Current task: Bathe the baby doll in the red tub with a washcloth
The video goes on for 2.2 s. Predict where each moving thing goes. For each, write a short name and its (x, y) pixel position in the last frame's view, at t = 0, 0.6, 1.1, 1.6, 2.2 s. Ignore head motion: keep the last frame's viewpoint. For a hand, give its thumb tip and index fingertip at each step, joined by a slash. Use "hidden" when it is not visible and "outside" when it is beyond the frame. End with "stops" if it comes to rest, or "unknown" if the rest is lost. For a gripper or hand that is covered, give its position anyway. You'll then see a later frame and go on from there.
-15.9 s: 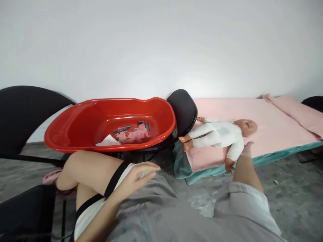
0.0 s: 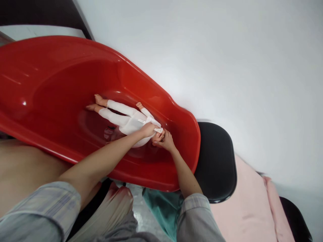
white washcloth: (154, 126) (155, 133) (151, 140) (141, 120) (158, 127)
left hand: (156, 131)/(158, 132) (151, 135)/(155, 136) (151, 143)/(153, 143) (153, 122)/(152, 122) (158, 136)/(161, 131)

